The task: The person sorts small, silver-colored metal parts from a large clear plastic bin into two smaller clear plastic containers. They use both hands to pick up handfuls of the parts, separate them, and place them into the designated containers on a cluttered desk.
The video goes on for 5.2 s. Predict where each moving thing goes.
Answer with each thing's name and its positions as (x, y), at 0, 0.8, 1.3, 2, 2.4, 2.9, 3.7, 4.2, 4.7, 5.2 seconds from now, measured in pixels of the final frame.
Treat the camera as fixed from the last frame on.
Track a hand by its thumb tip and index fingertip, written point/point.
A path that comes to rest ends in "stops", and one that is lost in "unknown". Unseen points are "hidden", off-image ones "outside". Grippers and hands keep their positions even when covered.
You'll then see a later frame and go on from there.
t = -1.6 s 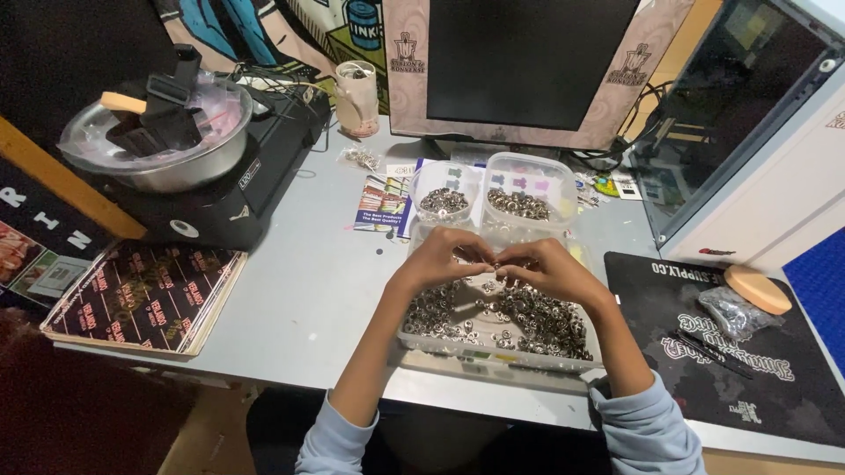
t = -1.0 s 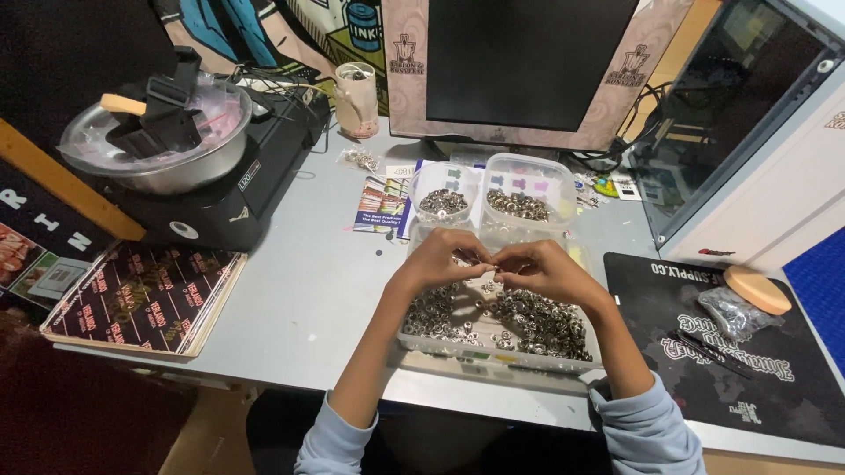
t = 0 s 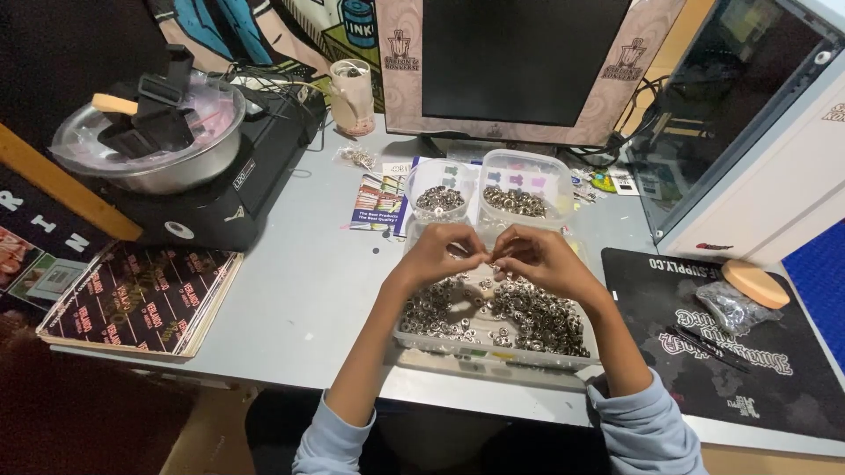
small silver metal part: hidden (509, 288) (492, 261) (437, 196) hidden hidden hidden hidden hidden hidden
small silver metal part: hidden hidden hidden hidden hidden (485, 310) (491, 268) (449, 204) hidden hidden
small silver metal part: hidden hidden hidden hidden hidden hidden hidden hidden (491, 311) (514, 259)
left hand: (483, 262)/(479, 255) (451, 216)/(460, 182) (486, 265)/(491, 248) (437, 205)/(438, 188) (443, 212)/(451, 202) (474, 244)/(483, 238) (488, 275)/(489, 259) (445, 212)/(452, 199) (448, 217)/(456, 197) (467, 278)/(469, 272)
right hand: (497, 267)/(491, 253) (508, 294)/(500, 285) (500, 265)/(492, 257) (532, 316)/(514, 281) (532, 324)/(533, 313) (488, 313)/(474, 301) (495, 272)/(493, 260) (499, 318)/(480, 313) (497, 313)/(487, 313) (513, 266)/(507, 254)

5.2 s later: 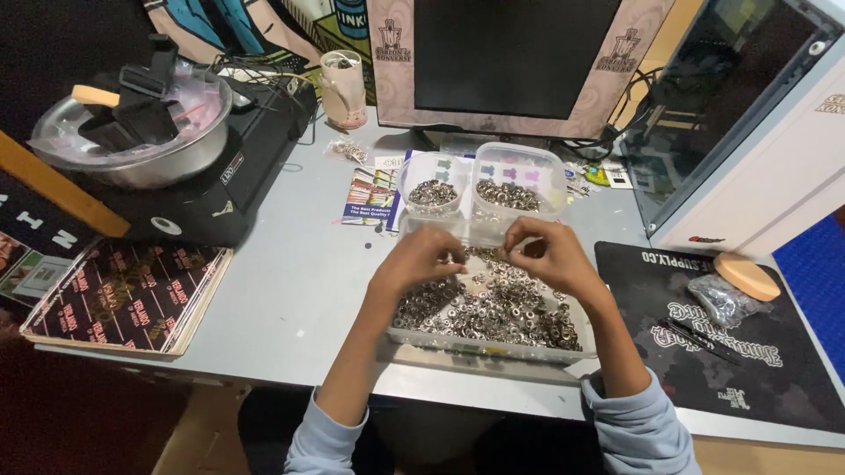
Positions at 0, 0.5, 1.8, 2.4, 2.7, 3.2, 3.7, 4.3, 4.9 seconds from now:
left hand: (460, 273)/(462, 267) (446, 297)/(454, 291) (467, 270)/(471, 260) (474, 268)/(477, 253) (471, 270)/(474, 259) (468, 273)/(474, 263) (483, 266)/(482, 261) (478, 260)/(475, 252) (453, 222)/(440, 174)
right hand: (505, 260)/(500, 248) (531, 235)/(532, 194) (485, 285)/(468, 269) (516, 235)/(511, 202) (519, 238)/(513, 215) (508, 328)/(494, 316) (492, 284)/(484, 281) (504, 300)/(498, 288) (513, 309)/(505, 305)

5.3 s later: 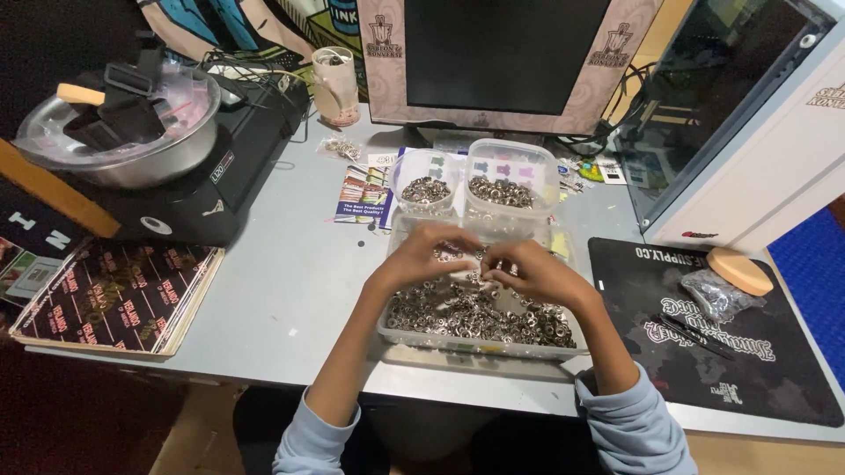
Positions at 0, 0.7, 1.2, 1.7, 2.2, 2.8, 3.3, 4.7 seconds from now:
small silver metal part: (483, 273) (466, 244) hidden hidden hidden hidden hidden hidden
left hand: (471, 269)/(479, 250) (463, 247)/(467, 235) (416, 206)/(430, 173) (435, 216)/(445, 207) (471, 263)/(475, 247) (474, 274)/(478, 255) (475, 277)/(479, 256) (448, 228)/(457, 216)
right hand: (490, 276)/(480, 272) (483, 269)/(472, 259) (479, 340)/(466, 318) (529, 310)/(516, 308) (490, 278)/(477, 264) (487, 275)/(480, 264) (486, 264)/(480, 255) (496, 294)/(488, 286)

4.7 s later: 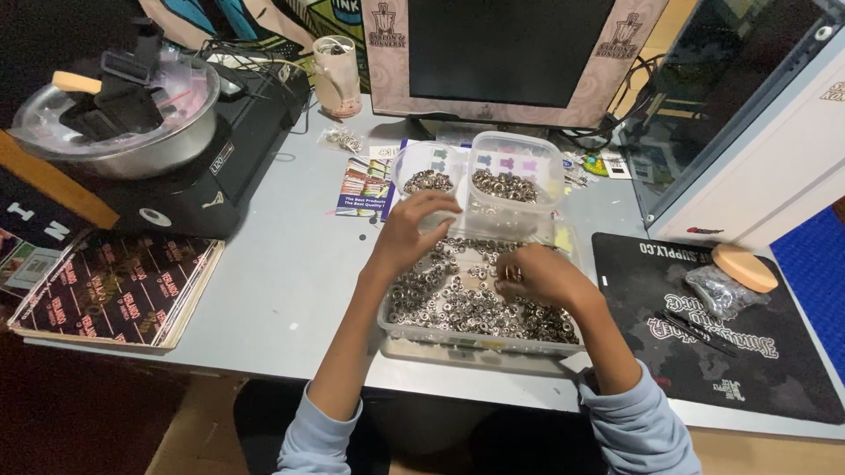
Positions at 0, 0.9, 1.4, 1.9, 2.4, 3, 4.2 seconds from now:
small silver metal part: (499, 282) (466, 229) (436, 199) hidden hidden hidden hidden
small silver metal part: hidden hidden hidden (497, 270) (535, 204) hidden hidden
left hand: (451, 223)/(461, 211) (464, 236)/(466, 227) (440, 210)/(438, 188) (443, 214)/(447, 196) (443, 221)/(451, 212) (445, 223)/(451, 215) (478, 262)/(478, 252)
right hand: (499, 290)/(490, 282) (494, 267)/(485, 254) (504, 316)/(498, 307) (495, 280)/(495, 274) (538, 213)/(533, 196) (522, 251)/(520, 244) (489, 260)/(479, 251)

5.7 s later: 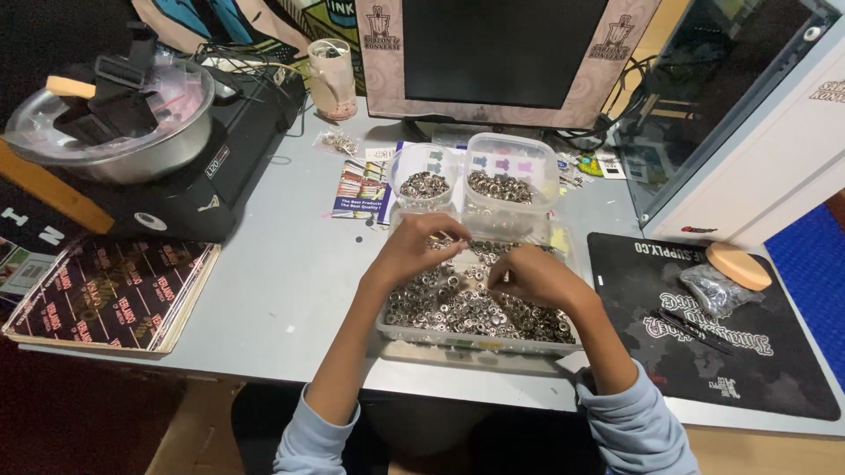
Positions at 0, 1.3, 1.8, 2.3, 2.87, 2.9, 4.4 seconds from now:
small silver metal part: hidden hidden hidden hidden (450, 290) (450, 290) (455, 234)
left hand: (464, 250)/(470, 238) (442, 213)/(439, 175) (458, 229)/(461, 215) (462, 289)/(473, 272) (442, 303)/(453, 290) (441, 304)/(452, 290) (451, 240)/(457, 236)
right hand: (494, 294)/(488, 297) (513, 304)/(503, 295) (511, 291)/(504, 286) (493, 254)/(487, 249) (517, 226)/(520, 180) (519, 226)/(519, 181) (501, 270)/(505, 264)

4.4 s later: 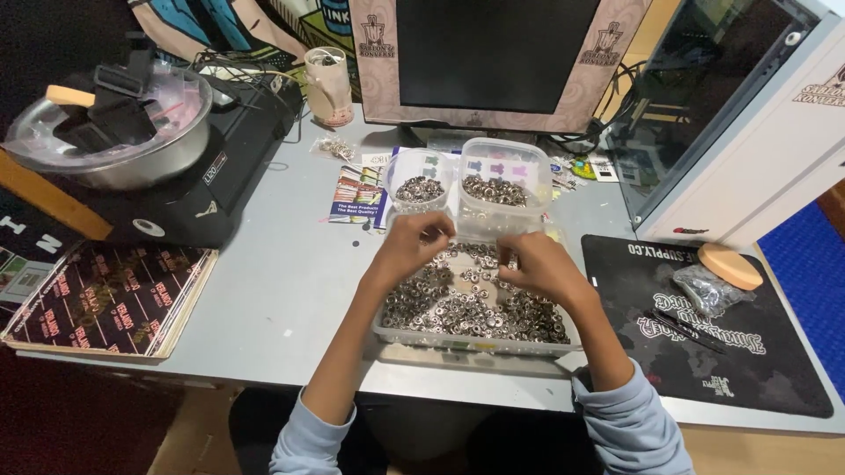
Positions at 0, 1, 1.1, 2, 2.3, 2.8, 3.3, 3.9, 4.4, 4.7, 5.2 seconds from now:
small silver metal part: hidden (471, 266) (470, 263) (413, 192) hidden hidden hidden hidden hidden hidden hidden
small silver metal part: hidden hidden hidden hidden (481, 299) (469, 267) (470, 258) (445, 220) hidden hidden hidden
left hand: (447, 242)/(453, 238) (466, 277)/(474, 250) (466, 270)/(472, 247) (412, 195)/(412, 192) (442, 225)/(446, 218) (464, 274)/(471, 259) (467, 265)/(468, 255) (449, 228)/(444, 222) (418, 201)/(415, 170) (418, 198)/(420, 182) (447, 228)/(456, 219)
right hand: (496, 271)/(500, 265) (479, 267)/(470, 260) (477, 272)/(469, 259) (491, 333)/(487, 323) (483, 305)/(481, 297) (473, 270)/(468, 262) (475, 262)/(472, 254) (493, 262)/(483, 250) (499, 270)/(490, 259) (508, 289)/(514, 278) (481, 316)/(470, 310)

